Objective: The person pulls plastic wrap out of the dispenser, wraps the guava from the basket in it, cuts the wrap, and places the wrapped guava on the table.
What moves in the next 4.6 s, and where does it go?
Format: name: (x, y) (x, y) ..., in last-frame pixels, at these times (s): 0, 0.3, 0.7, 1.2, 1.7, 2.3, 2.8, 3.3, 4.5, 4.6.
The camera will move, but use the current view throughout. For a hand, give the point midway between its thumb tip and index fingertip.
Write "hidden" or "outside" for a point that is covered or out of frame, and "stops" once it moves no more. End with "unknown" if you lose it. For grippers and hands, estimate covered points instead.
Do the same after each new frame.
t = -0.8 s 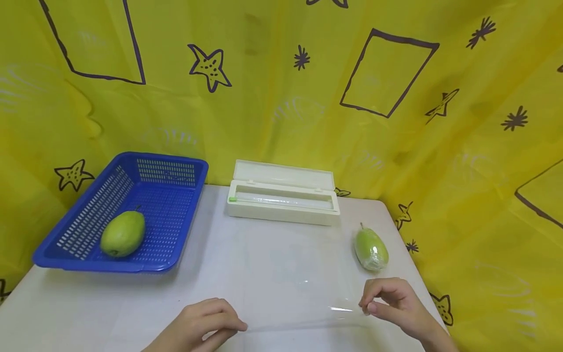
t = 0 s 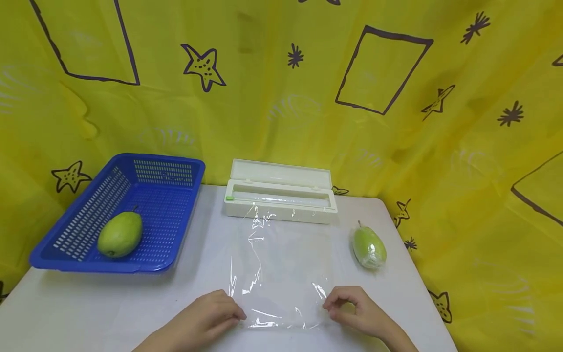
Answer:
green guava: (121, 235) (121, 235) (121, 235) (121, 235) (121, 235) (121, 235) (121, 235) (120, 236) (117, 223) (116, 221)
left hand: (245, 324) (242, 327) (244, 322) (240, 335) (240, 335) (182, 270) (120, 225) (119, 225) (117, 217) (115, 214)
right hand: (333, 313) (333, 314) (331, 303) (329, 323) (334, 330) (330, 314) (262, 265) (174, 237) (139, 216) (136, 216)

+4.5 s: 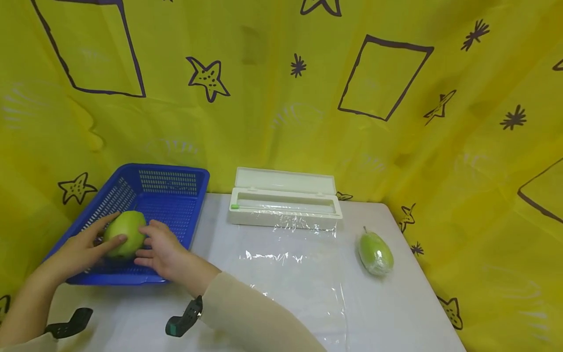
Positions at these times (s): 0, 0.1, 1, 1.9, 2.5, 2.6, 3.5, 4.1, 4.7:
green guava: (125, 234) (123, 232) (150, 220) (204, 239) (222, 249) (224, 249) (264, 255) (276, 270) (287, 272)
left hand: (123, 227) (121, 224) (148, 218) (206, 240) (222, 250) (224, 251) (256, 261) (273, 274) (286, 275)
right hand: (145, 226) (143, 225) (177, 223) (230, 222) (242, 232) (243, 234) (286, 249) (293, 266) (301, 271)

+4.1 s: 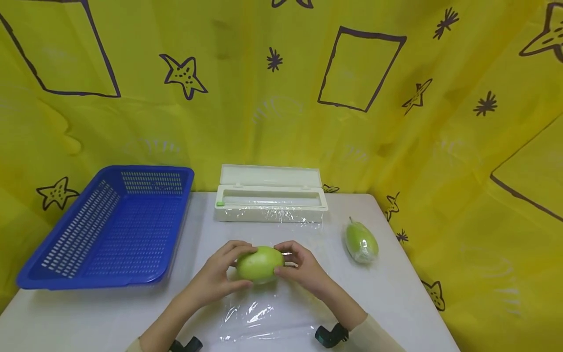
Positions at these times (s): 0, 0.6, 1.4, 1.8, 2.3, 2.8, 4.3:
green guava: (260, 265) (272, 266) (276, 265) stops
clear plastic wrap sheet: (271, 287) (271, 287) (271, 287) (271, 287) (271, 287) (271, 287) (257, 290)
left hand: (258, 268) (272, 269) (276, 266) (277, 266) (278, 267) (281, 265) (229, 338)
right hand: (278, 260) (286, 264) (290, 262) (291, 261) (292, 263) (296, 262) (324, 331)

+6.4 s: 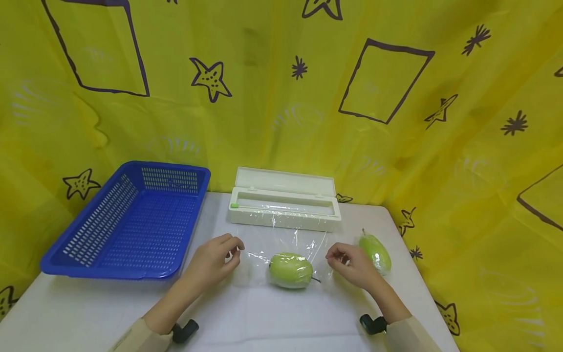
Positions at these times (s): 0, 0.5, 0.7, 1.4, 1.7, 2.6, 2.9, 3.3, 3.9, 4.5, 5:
left hand: (243, 252) (243, 256) (241, 259) (241, 269) (236, 258) (308, 269) (307, 271) (305, 267) (305, 270) (261, 270) (263, 257)
right hand: (333, 261) (326, 261) (323, 262) (323, 266) (324, 261) (322, 264) (326, 262) (332, 265) (300, 277) (296, 276) (295, 279)

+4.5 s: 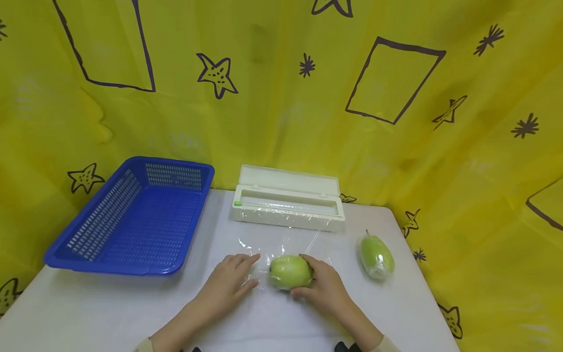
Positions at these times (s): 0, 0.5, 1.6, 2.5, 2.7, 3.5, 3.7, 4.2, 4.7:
left hand: (265, 269) (266, 256) unknown
right hand: (299, 275) (298, 278) (300, 280) (298, 279) (296, 275) (299, 269) (297, 273) (289, 269) (291, 265)

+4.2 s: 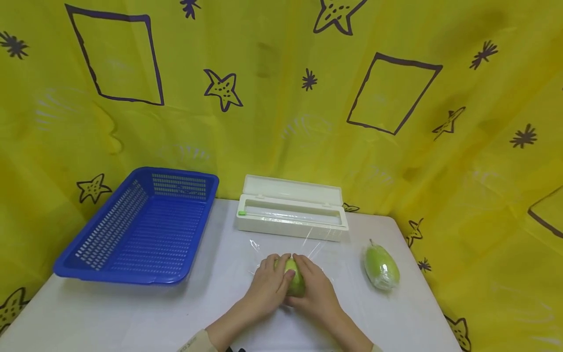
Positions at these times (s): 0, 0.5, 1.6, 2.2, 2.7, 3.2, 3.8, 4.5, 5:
green guava: (293, 278) (290, 273) (291, 267) (292, 263) (291, 258) (291, 251) (292, 243) stops
clear plastic wrap sheet: (291, 252) (291, 251) (292, 246) (293, 244) stops
left hand: (296, 263) (281, 249) (295, 263) (300, 263) (294, 260) (290, 251) (296, 243) stops
right hand: (292, 277) (295, 274) (295, 267) (296, 266) (296, 261) (297, 254) (318, 245) (314, 239) (313, 240)

